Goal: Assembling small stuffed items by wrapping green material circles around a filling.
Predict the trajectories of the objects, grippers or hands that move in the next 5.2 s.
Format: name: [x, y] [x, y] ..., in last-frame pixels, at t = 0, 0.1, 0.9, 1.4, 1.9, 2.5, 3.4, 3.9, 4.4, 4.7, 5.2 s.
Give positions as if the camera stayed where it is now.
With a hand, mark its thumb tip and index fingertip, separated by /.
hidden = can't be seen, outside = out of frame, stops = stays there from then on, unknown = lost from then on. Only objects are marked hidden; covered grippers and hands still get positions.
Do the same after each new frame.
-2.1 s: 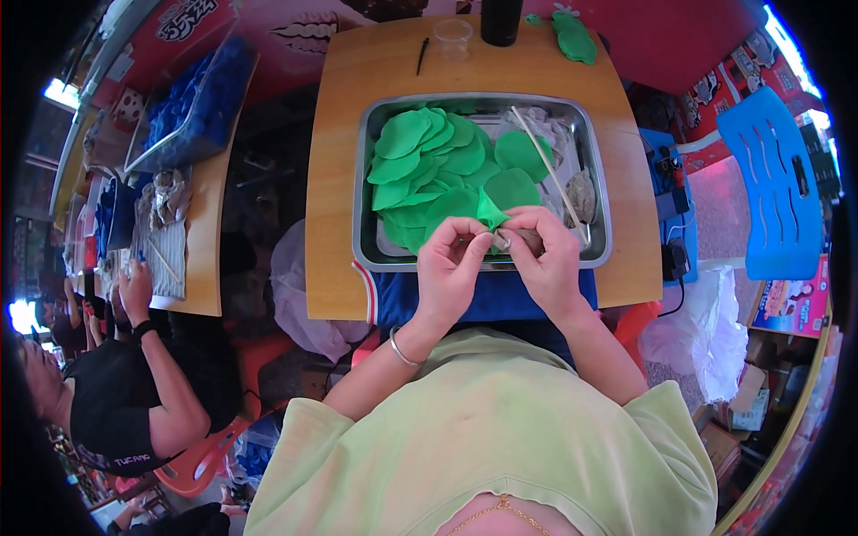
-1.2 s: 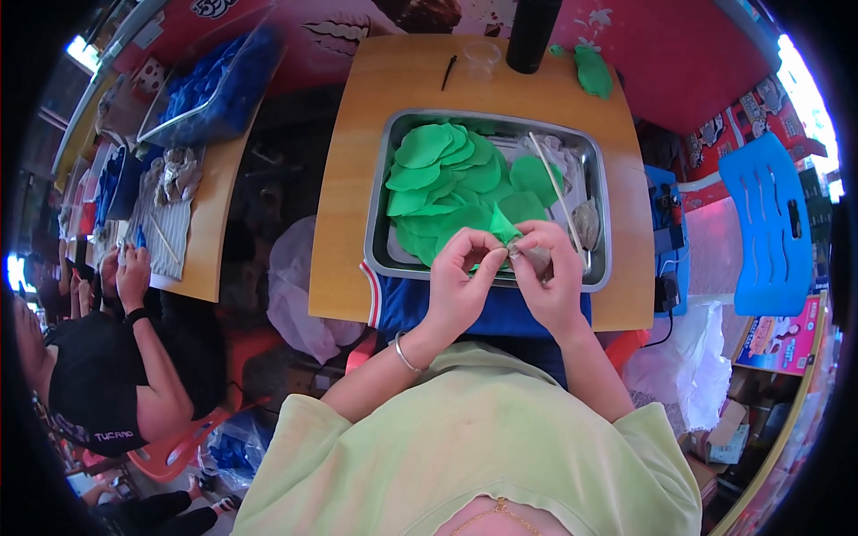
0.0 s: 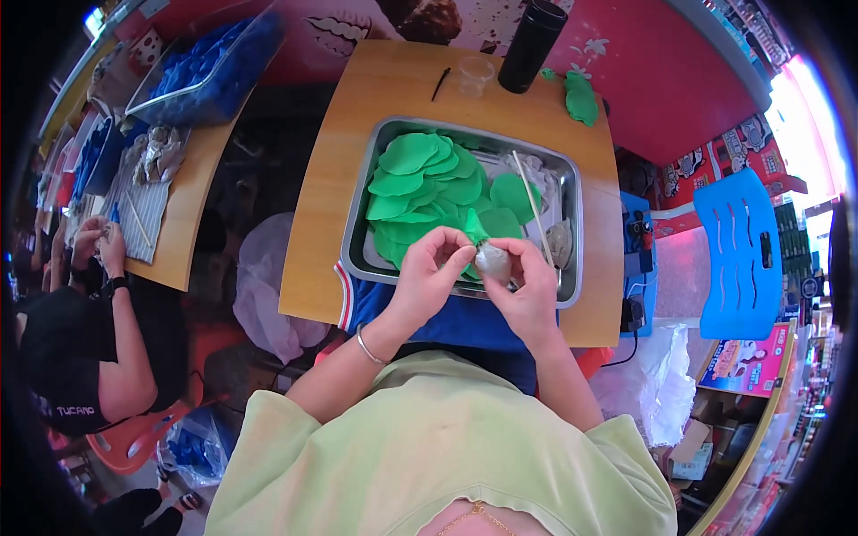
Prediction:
green fabric piece with grey filling: [485, 249] [492, 249] [497, 252] [485, 274] [483, 288] [479, 285] [491, 260] [482, 268] [480, 272] [479, 268] [489, 267]
left hand: [474, 247]/[470, 245] [478, 250]/[475, 248] [485, 265]/[479, 250] [494, 271]/[489, 255] [492, 295]/[488, 268] [487, 276]/[493, 258] [473, 273]/[479, 262] [468, 281]/[478, 276] [480, 285]/[477, 271] [469, 274]/[469, 266] [477, 267]/[474, 262]
right hand: [487, 274]/[501, 242] [494, 269]/[507, 240] [503, 262]/[516, 250] [516, 284]/[516, 260] [509, 290]/[512, 270] [504, 294]/[508, 271] [496, 265]/[516, 252] [500, 278]/[500, 258] [495, 276]/[500, 262] [493, 278]/[496, 260] [499, 270]/[506, 251]

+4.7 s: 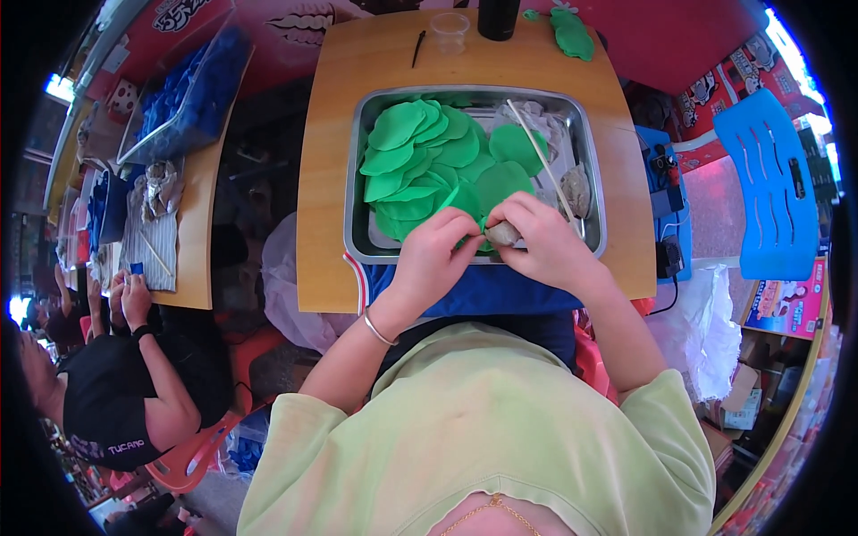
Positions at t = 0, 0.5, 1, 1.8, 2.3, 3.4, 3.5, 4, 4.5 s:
green fabric piece with grey filling: [489, 232] [500, 230] [501, 230] [485, 225] [473, 228] [492, 214] [495, 208] [496, 224] [480, 208]
left hand: [481, 240]/[478, 232] [486, 232]/[483, 226] [489, 235]/[485, 225] [475, 233]/[477, 221] [472, 226]/[460, 218] [485, 218]/[474, 194] [490, 221]/[476, 190] [486, 239]/[485, 213] [477, 230]/[475, 207]
right hand: [507, 240]/[506, 221] [511, 231]/[514, 209] [518, 236]/[516, 211] [516, 222]/[521, 217] [505, 231]/[512, 228] [511, 218]/[521, 217] [519, 210]/[533, 210] [511, 223]/[519, 219] [493, 224]/[508, 213]

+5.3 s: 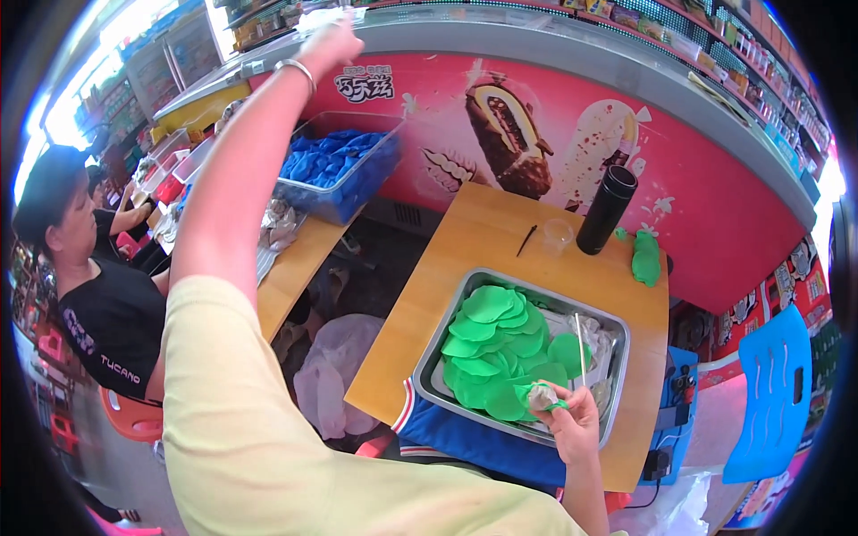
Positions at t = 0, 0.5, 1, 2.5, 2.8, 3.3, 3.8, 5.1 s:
green fabric piece with grey filling: [544, 398] [562, 398] [557, 388] [532, 398] [528, 405] [529, 404] [521, 406] [527, 389]
left hand: [363, 39]/[352, 12] [333, 42]/[330, 41] [541, 393]/[569, 349] [523, 405]/[529, 384] [521, 409]/[525, 396] [522, 404]/[519, 400] [519, 395]/[518, 395] [521, 388]/[526, 357]
right hand: [557, 405]/[569, 401] [574, 407]/[585, 406] [565, 398]/[578, 396] [550, 406]/[558, 396] [542, 407]/[544, 393] [539, 412]/[540, 404] [528, 423]/[528, 403] [547, 399]/[547, 397]

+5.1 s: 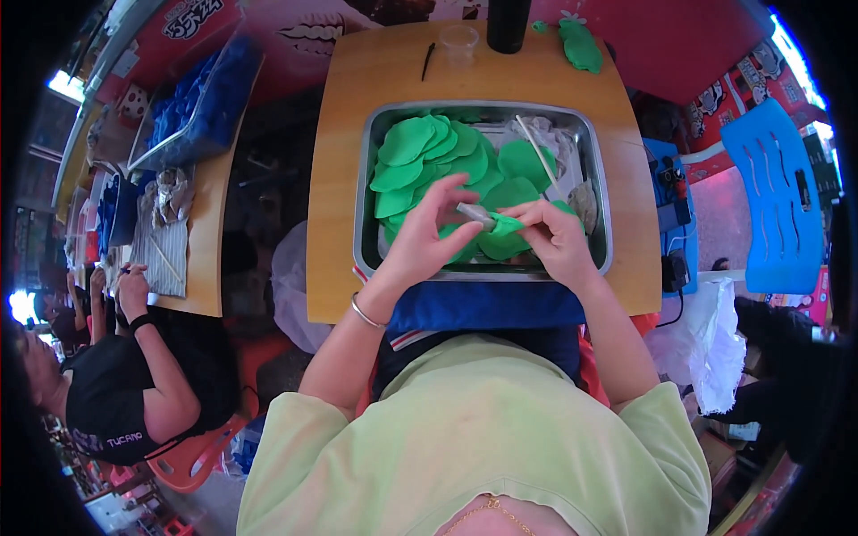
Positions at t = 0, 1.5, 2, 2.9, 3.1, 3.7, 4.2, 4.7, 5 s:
left hand: [483, 225]/[473, 184] [492, 228]/[495, 202] [500, 225]/[503, 198] [487, 204]/[506, 199] [488, 208]/[501, 196] [477, 220]/[481, 216] [478, 225]/[480, 225] stops
right hand: [522, 226]/[521, 224] [513, 216]/[515, 213] [525, 235]/[515, 214] [519, 243]/[519, 226] [523, 238]/[516, 224] [506, 232]/[503, 222] [503, 236]/[502, 227] [503, 243]/[502, 225] [509, 242]/[503, 230]

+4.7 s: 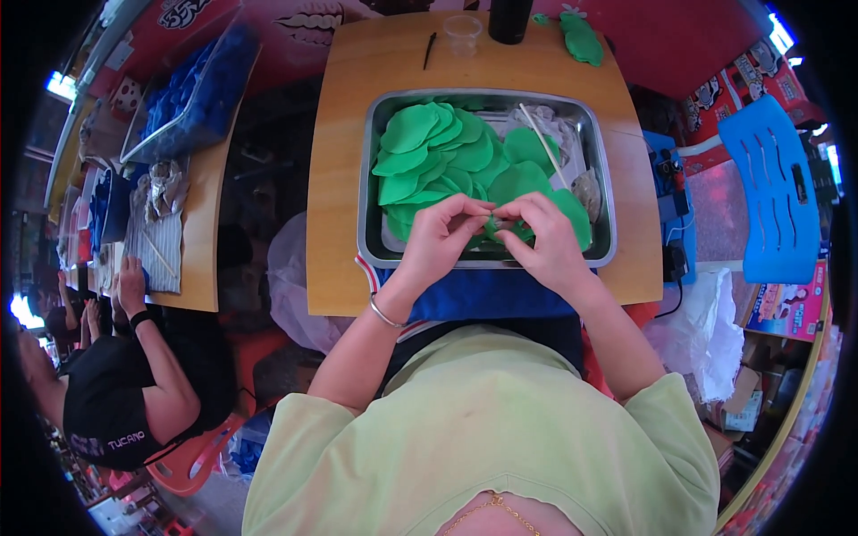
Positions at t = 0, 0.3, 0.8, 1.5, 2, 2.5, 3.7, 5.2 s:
green fabric piece with grey filling: [495, 224] [498, 225] [508, 226] [507, 223] [518, 196] [540, 197] [514, 226] [524, 210]
left hand: [485, 216]/[488, 215] [485, 218]/[488, 218] [501, 236]/[503, 219] [506, 228]/[497, 209] [523, 205]/[504, 175] [519, 217]/[506, 196] [483, 214]/[509, 202] [503, 180]/[522, 171]
right hand: [510, 231]/[510, 212] [516, 229]/[510, 217] [524, 224]/[523, 209] [542, 215]/[533, 205] [534, 212]/[533, 190] [565, 191]/[543, 175] [530, 239]/[520, 195] [539, 211]/[549, 181]

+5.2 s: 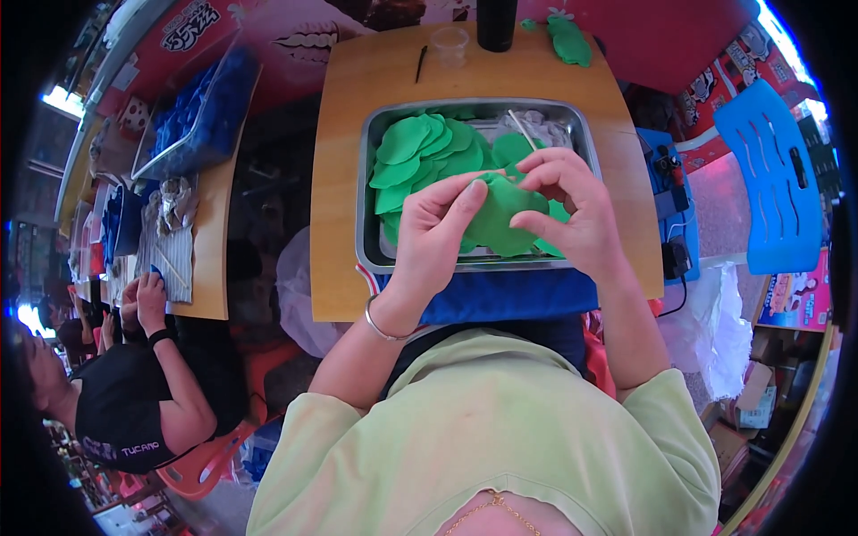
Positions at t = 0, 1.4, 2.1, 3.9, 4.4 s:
green fabric piece with grey filling: [505, 212] [517, 185] [587, 67] [573, 62] [573, 62]
left hand: [481, 184]/[501, 174] [505, 163]/[516, 153] [552, 255]/[630, 255] [311, 356]/[475, 374] [433, 357]/[445, 333]
right hand: [519, 212]/[527, 182] [515, 158]/[524, 157] [592, 60]/[593, 53] [583, 63]/[582, 32] [454, 147]/[435, 132]

